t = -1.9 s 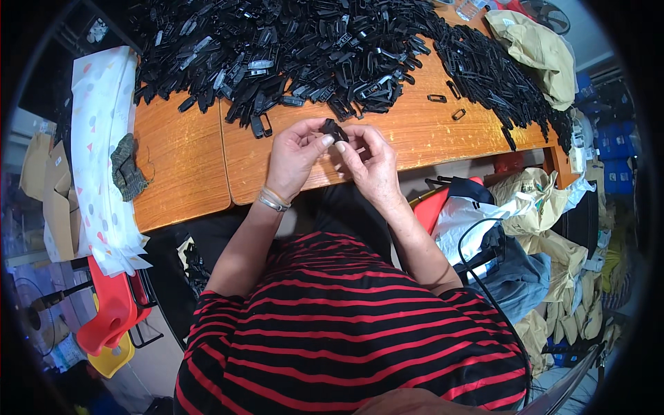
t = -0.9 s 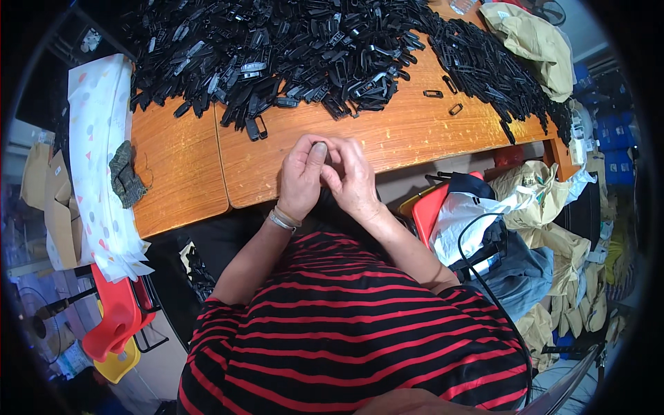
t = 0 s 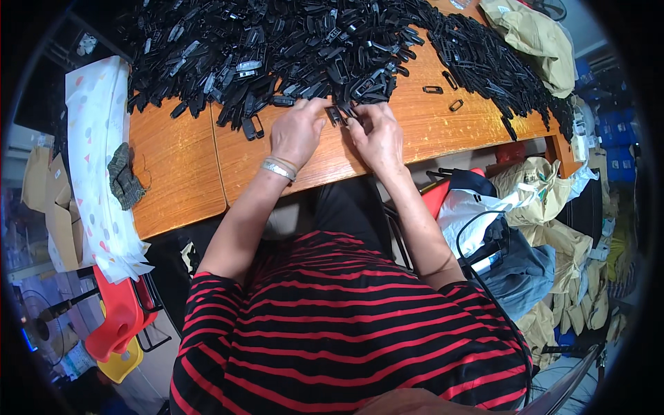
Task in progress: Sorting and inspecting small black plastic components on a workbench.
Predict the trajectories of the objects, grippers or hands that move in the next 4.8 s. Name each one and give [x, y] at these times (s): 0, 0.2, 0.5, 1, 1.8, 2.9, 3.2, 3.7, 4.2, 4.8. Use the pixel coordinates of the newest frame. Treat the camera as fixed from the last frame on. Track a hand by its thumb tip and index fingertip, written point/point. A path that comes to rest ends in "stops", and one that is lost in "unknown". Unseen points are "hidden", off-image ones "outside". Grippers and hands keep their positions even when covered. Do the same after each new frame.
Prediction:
black plastic clip body: [334, 115] [336, 116] [331, 123] [315, 129] [309, 128] [248, 189] [233, 207] hidden hidden hidden
black plastic loop frame: [351, 112] [362, 128] [350, 140] [345, 141] [326, 125] hidden hidden hidden hidden hidden
black plastic clip body: [248, 129] [248, 129] [248, 129] [248, 129] [248, 129] [248, 129] [248, 129] [248, 129] [259, 137] [263, 146]
black plastic buckle piece: [257, 127] [257, 127] [257, 127] [257, 127] [257, 127] [257, 127] [257, 127] [257, 127] [262, 129] [261, 140]
left hand: [323, 120]/[326, 106] [328, 117]/[333, 105] [325, 125]/[325, 114] [312, 132]/[312, 120] [313, 129]/[314, 115] [321, 153]/[326, 152] [232, 185]/[246, 200] [231, 152]/[231, 139] [252, 137]/[253, 128] [260, 149]/[258, 139]
right hand: [351, 120]/[359, 111] [357, 131]/[370, 119] [357, 136]/[361, 123] [354, 143]/[349, 129] [327, 137]/[329, 126] [314, 170]/[323, 135] [273, 194]/[272, 166] [325, 109]/[320, 98] [311, 127]/[309, 123] [313, 126]/[315, 120]

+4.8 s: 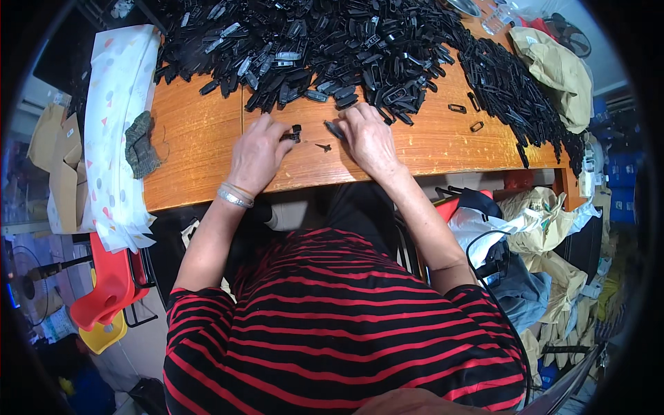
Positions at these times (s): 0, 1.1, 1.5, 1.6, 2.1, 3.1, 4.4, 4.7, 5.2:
black plastic clip body: [290, 136] [319, 128] [322, 130] [321, 132] hidden hidden hidden hidden hidden
black plastic buckle piece: [292, 129] [282, 131] [282, 131] [282, 131] [282, 131] [292, 115] [310, 129] [316, 130] [323, 131]
left hand: [286, 139]/[285, 128] [318, 135]/[320, 122] [319, 138]/[321, 121] [321, 140]/[322, 122] [299, 133]/[318, 149] [296, 121]/[290, 122] [310, 127]/[310, 121] [316, 132]/[317, 123] [325, 138]/[327, 123]
right hand: [340, 124]/[343, 119] [338, 134]/[340, 125] [331, 144]/[334, 130] [329, 149]/[333, 132] [301, 167]/[310, 135] [342, 114]/[343, 109] [343, 138]/[352, 125] [339, 135]/[341, 127] [333, 146]/[337, 134]

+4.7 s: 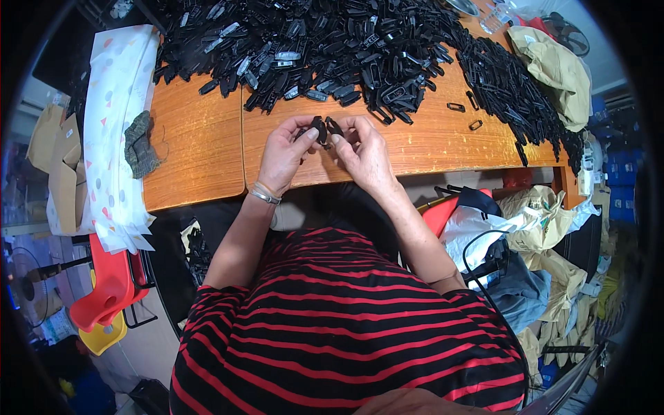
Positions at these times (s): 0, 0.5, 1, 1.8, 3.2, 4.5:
left hand: [316, 130]/[317, 122] [325, 137]/[327, 122] [308, 138]/[319, 149] [308, 163]/[313, 165] [197, 259]/[184, 256] [288, 131]/[293, 113]
right hand: [339, 134]/[341, 126] [333, 145]/[337, 133] [305, 168]/[315, 141] [304, 175]/[305, 149] [309, 229]/[306, 218] [346, 134]/[349, 123]

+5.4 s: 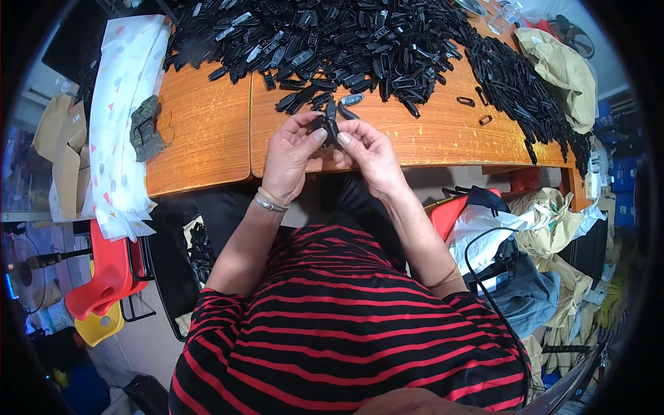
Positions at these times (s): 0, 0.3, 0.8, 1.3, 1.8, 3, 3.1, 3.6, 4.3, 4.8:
black plastic clip body: [331, 110] [331, 110] [331, 110] [331, 110] [331, 110] hidden hidden [346, 118] [349, 124] [345, 143]
black plastic loop frame: [348, 113] [348, 113] [348, 113] [348, 113] [348, 113] [350, 115] [352, 120] [364, 115] [358, 131] hidden
left hand: [322, 133]/[318, 115] [325, 137]/[321, 119] [322, 139]/[320, 119] [325, 144]/[323, 124] [325, 144]/[325, 126] [341, 117]/[333, 109] [343, 121]/[336, 112] [349, 126]/[350, 118] [347, 132]/[346, 118] [341, 131]/[351, 138]
right hand: [341, 134]/[332, 129] [339, 137]/[332, 130] [332, 147]/[336, 125] [337, 146]/[337, 128] [331, 155]/[333, 131] [352, 125]/[359, 110] [354, 129]/[362, 113] [364, 122]/[367, 114] [354, 139]/[357, 128] [336, 154]/[355, 126]

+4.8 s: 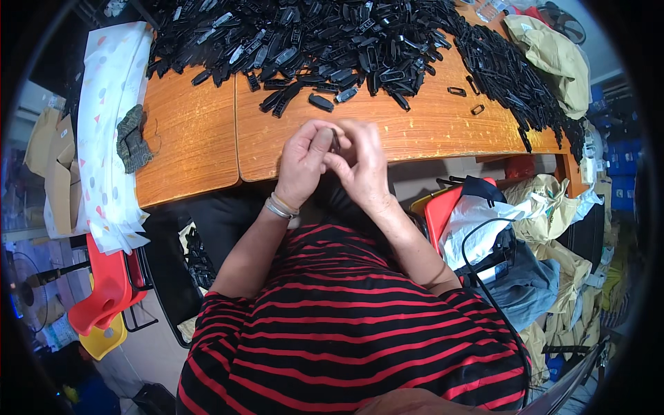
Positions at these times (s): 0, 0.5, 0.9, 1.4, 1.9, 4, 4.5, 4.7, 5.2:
black plastic clip body: [334, 141] [306, 137] hidden hidden hidden hidden hidden hidden hidden
black plastic clip body: [321, 103] [321, 103] [330, 103] [331, 108] [342, 105] hidden hidden hidden hidden
black plastic loop frame: [400, 101] [400, 101] [376, 100] [361, 109] [362, 105] hidden hidden hidden hidden
black plastic clip body: [347, 94] [347, 94] [347, 94] [347, 94] [347, 94] [347, 94] [358, 101] [361, 103] [337, 100]
black plastic loop frame: hidden hidden hidden hidden hidden [370, 88] [370, 87] [373, 96] [349, 105]
left hand: [330, 129]/[340, 135] [309, 106]/[316, 124] [326, 98]/[306, 100] [335, 100]/[317, 102] [341, 109]/[340, 101] [207, 191]/[204, 179] [350, 99]/[360, 93] [349, 103]/[358, 92] [334, 110]/[336, 96]
right hand: [326, 153]/[344, 123] [340, 140]/[346, 126] [383, 104]/[389, 101] [365, 113]/[366, 95] [368, 111]/[373, 101] [377, 93]/[373, 81] [371, 87]/[375, 81] [375, 83]/[381, 79] [349, 114]/[352, 98]

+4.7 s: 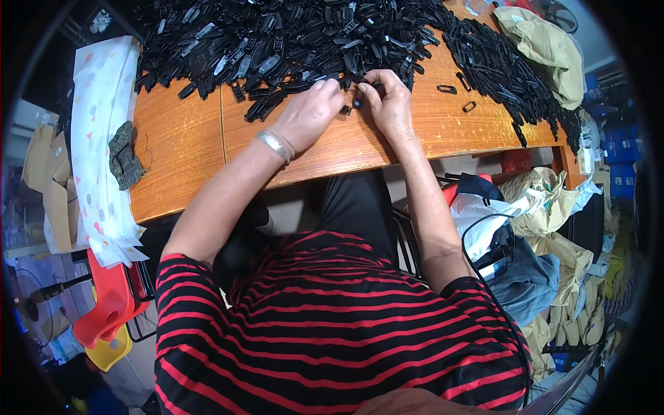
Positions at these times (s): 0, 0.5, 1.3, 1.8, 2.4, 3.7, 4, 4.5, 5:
black plastic clip body: [344, 109] [319, 109] [319, 122] hidden hidden hidden hidden hidden hidden
black plastic loop frame: [359, 99] [333, 111] [331, 127] hidden hidden hidden hidden hidden hidden
black plastic loop frame: hidden [355, 96] [355, 96] [355, 96] hidden [296, 112] [302, 120] [296, 129] hidden
left hand: [334, 108]/[343, 96] [318, 117]/[320, 102] [326, 131]/[326, 111] [315, 135]/[328, 146] [263, 114]/[256, 107] [291, 128]/[292, 109] [287, 127]/[284, 112] [287, 131]/[284, 116] [285, 143]/[296, 142]
right hand: [360, 85]/[367, 81] [333, 120]/[336, 103] [330, 137]/[333, 116] [304, 164]/[316, 126] [353, 94]/[365, 89] [301, 121]/[299, 113] [305, 128]/[302, 118] [301, 137]/[301, 119] [289, 165]/[294, 130]

